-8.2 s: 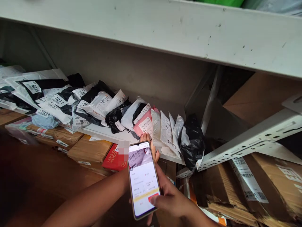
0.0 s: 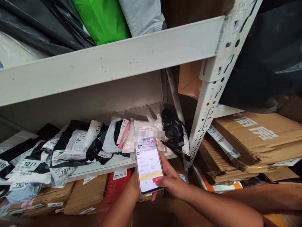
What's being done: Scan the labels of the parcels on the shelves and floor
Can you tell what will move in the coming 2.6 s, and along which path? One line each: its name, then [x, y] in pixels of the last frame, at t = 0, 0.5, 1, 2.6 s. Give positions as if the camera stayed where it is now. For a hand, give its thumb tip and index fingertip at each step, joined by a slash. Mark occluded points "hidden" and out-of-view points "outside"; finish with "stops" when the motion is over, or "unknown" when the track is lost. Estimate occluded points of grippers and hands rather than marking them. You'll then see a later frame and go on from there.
smartphone: [149, 165] [148, 168] [142, 182] [154, 176]
flat white mailer with label: hidden hidden [145, 133] [138, 133]
right hand: [155, 186]/[150, 151] [152, 188]/[148, 153] [149, 209]/[140, 168] [167, 210]/[153, 161]

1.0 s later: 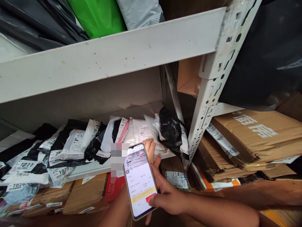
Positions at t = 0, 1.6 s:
smartphone: [141, 181] [152, 176]
flat white mailer with label: [143, 132] [136, 133]
left hand: [157, 154]/[158, 144] [166, 125]/[160, 127]
right hand: [148, 208]/[139, 167] [165, 210]/[151, 160]

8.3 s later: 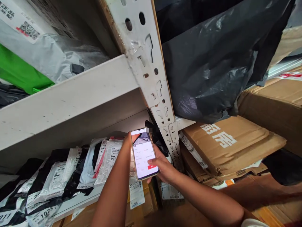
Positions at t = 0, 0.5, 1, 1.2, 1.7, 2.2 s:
smartphone: [144, 153] [146, 156] [145, 157] [145, 160] [144, 164] [145, 164]
right hand: [148, 162]/[144, 146] [149, 169]/[146, 147] [148, 172]/[145, 149] [149, 175]/[145, 152] [149, 182]/[145, 156] [149, 185]/[146, 157]

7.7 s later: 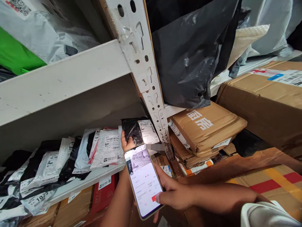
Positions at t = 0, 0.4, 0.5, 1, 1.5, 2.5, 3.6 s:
smartphone: [144, 181] [144, 181] [144, 182] [145, 182] [149, 177] [159, 174] [175, 213]
black plastic parcel with white label: hidden [139, 132] [139, 132] [141, 132] [136, 126] [141, 131] [139, 127]
right hand: [154, 206]/[143, 164] [154, 206]/[143, 165] [155, 207]/[143, 165] [156, 214]/[144, 163] [163, 208]/[149, 161] [175, 201]/[159, 158] [179, 224]/[175, 203]

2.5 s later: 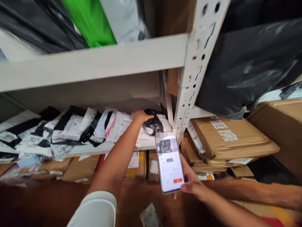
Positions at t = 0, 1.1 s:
smartphone: [170, 163] [167, 202]
left hand: [155, 115]/[145, 110] outside/[165, 213]
right hand: [182, 188]/[172, 150] [170, 212]/[169, 195]

